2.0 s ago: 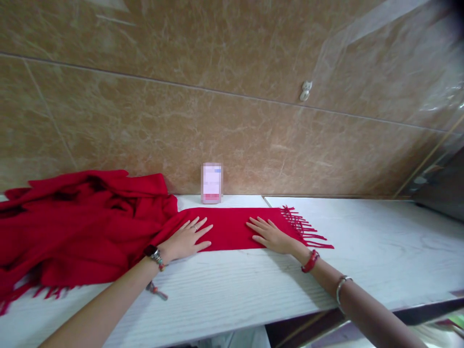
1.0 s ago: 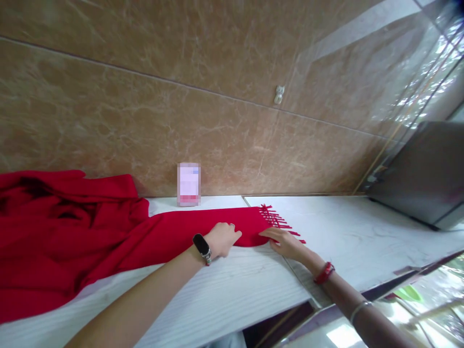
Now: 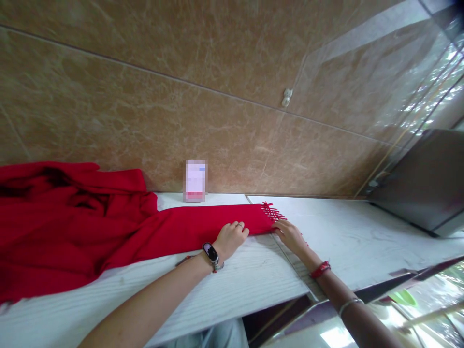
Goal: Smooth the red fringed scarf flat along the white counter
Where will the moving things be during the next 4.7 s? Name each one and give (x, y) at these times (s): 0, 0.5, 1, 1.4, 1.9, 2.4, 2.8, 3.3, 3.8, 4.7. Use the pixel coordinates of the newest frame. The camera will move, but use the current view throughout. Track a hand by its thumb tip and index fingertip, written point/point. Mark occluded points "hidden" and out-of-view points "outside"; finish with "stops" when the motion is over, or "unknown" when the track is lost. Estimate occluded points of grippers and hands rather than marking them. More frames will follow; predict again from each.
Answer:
left hand: (242, 235)/(243, 235) (241, 236)/(242, 236) (242, 235)/(243, 235) (243, 236)/(244, 236) (246, 253)/(257, 246) (248, 250)/(255, 240) (245, 242)/(251, 238) (243, 237)/(246, 234) (246, 237)/(247, 237) (246, 239)/(246, 239)
right hand: (277, 228)/(270, 229) (282, 227)/(277, 229) (276, 228)/(271, 230) (278, 231)/(273, 233) (288, 233)/(278, 236) (269, 239)/(261, 229) (269, 236)/(256, 235) (260, 232)/(255, 231) (267, 230)/(262, 233) (279, 227)/(278, 232)

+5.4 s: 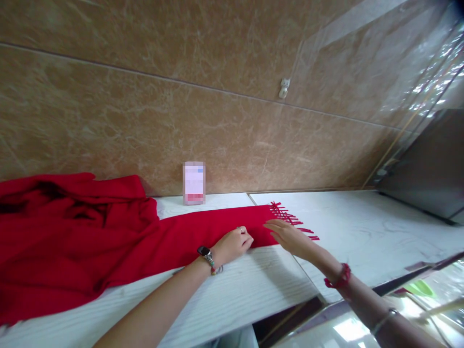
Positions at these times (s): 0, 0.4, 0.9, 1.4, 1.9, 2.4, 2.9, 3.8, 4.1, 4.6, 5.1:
left hand: (253, 242)/(254, 247) (249, 246)/(254, 235) (249, 246)/(254, 235) (249, 245)/(253, 234) (248, 245)/(244, 226) (250, 245)/(242, 225) (239, 234)/(238, 222) (240, 235)/(238, 222) (240, 234)/(238, 222) (239, 234)/(237, 222) (240, 234)/(232, 219)
right hand: (275, 233)/(264, 231) (300, 235)/(290, 233) (294, 238)/(287, 241) (275, 230)/(266, 228) (274, 215)/(269, 205) (271, 210)/(268, 205) (268, 212)/(269, 211) (275, 202)/(276, 198) (254, 214)/(250, 207) (247, 217)/(241, 206) (270, 210)/(268, 204)

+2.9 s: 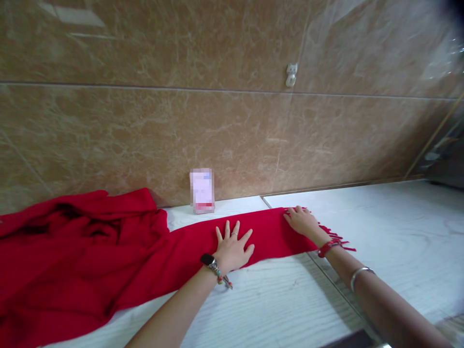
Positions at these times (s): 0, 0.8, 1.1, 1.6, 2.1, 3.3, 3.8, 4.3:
left hand: (254, 245)/(252, 230) (254, 246)/(251, 230) (254, 245)/(251, 230) (254, 245)/(251, 230) (254, 245)/(244, 227) (254, 244)/(240, 225) (265, 262)/(271, 256) (259, 258)/(267, 256)
right hand: (286, 216)/(287, 215) (293, 204)/(294, 199) (270, 219)/(264, 212) (261, 224)/(254, 212) (288, 213)/(285, 207) (277, 236)/(268, 229) (300, 254)/(289, 254) (298, 240)/(289, 239)

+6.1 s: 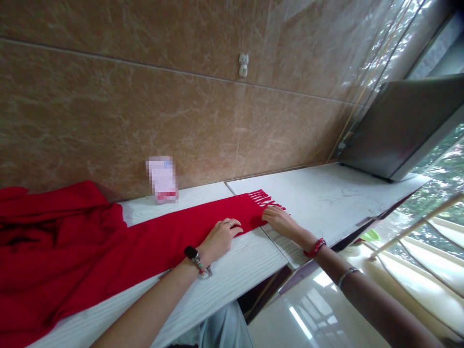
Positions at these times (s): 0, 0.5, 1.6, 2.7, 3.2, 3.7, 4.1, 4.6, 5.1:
left hand: (232, 233)/(244, 232) (239, 242)/(248, 233) stops
right hand: (265, 218)/(263, 223) (271, 218)/(265, 223) (263, 213)/(250, 211) unknown

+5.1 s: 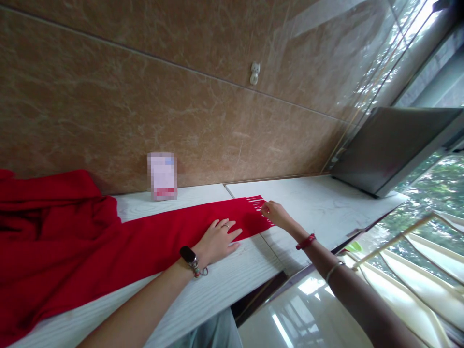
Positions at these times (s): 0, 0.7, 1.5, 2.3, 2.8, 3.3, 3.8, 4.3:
left hand: (239, 244)/(242, 232) (232, 237)/(240, 231) (230, 232)/(233, 232) (227, 238)/(232, 235) (226, 242)/(232, 236) (219, 244)/(228, 237) (224, 244)/(234, 236) (221, 245)/(235, 237)
right hand: (261, 211)/(261, 213) (264, 214)/(263, 215) (259, 224)/(254, 224) (265, 221)/(266, 225) (268, 224)/(268, 226) (265, 216)/(259, 214) (262, 215)/(260, 214) (264, 226)/(259, 220)

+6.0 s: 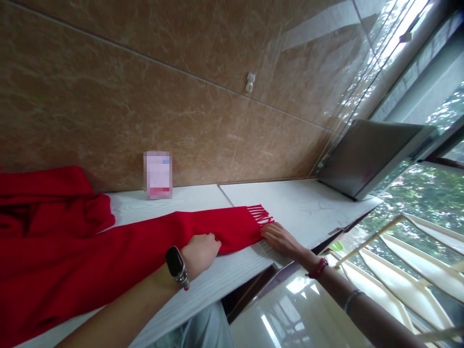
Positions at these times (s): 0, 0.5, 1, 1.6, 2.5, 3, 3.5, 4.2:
right hand: (264, 237)/(259, 238) (261, 216)/(257, 217) (266, 241)/(257, 239) (254, 209)/(243, 207) (247, 198)/(246, 198) (244, 204)/(242, 204) unknown

